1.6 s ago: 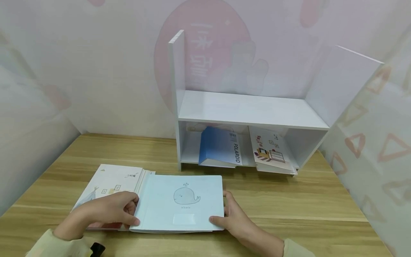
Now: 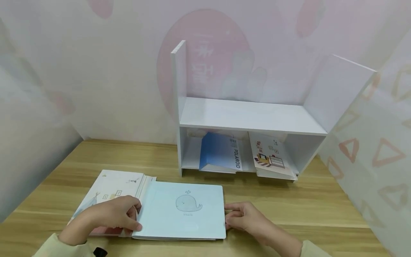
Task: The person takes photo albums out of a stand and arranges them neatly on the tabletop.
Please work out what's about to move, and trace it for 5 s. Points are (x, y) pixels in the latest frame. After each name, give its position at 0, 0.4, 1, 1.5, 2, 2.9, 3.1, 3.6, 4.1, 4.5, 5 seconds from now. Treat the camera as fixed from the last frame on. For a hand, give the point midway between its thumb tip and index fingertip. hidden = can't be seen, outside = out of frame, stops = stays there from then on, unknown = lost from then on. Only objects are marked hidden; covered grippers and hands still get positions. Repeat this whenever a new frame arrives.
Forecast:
left hand: (137, 220) (137, 216) (148, 201) (164, 183) (182, 172) (199, 163) (200, 164) (200, 165) (199, 164) stops
right hand: (219, 213) (220, 212) (229, 195) (236, 180) (236, 170) (232, 166) (232, 165) (231, 166) (228, 168) (230, 167) (232, 167)

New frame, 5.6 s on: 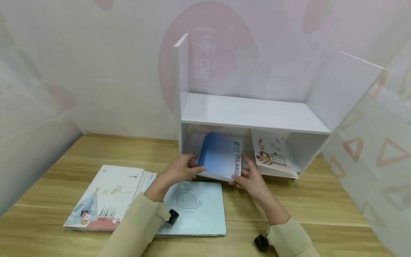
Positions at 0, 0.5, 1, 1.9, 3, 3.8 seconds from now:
left hand: (195, 162) (197, 164) (198, 174) (197, 167) (198, 167) unknown

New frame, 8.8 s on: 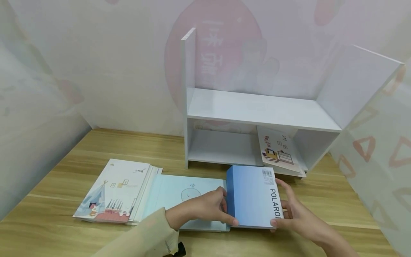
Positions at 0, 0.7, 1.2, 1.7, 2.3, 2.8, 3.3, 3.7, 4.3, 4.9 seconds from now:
blue Polaroid photo album: (254, 197) (257, 200) (258, 201) (256, 202) (255, 203) stops
left hand: (227, 207) (229, 211) (230, 207) (230, 209) (230, 209) (230, 212) (231, 211) (231, 205) (231, 181) (242, 164)
right hand: (267, 197) (271, 199) (273, 200) (270, 200) (267, 204) (266, 208) (268, 208) (276, 201) (294, 182) (300, 169)

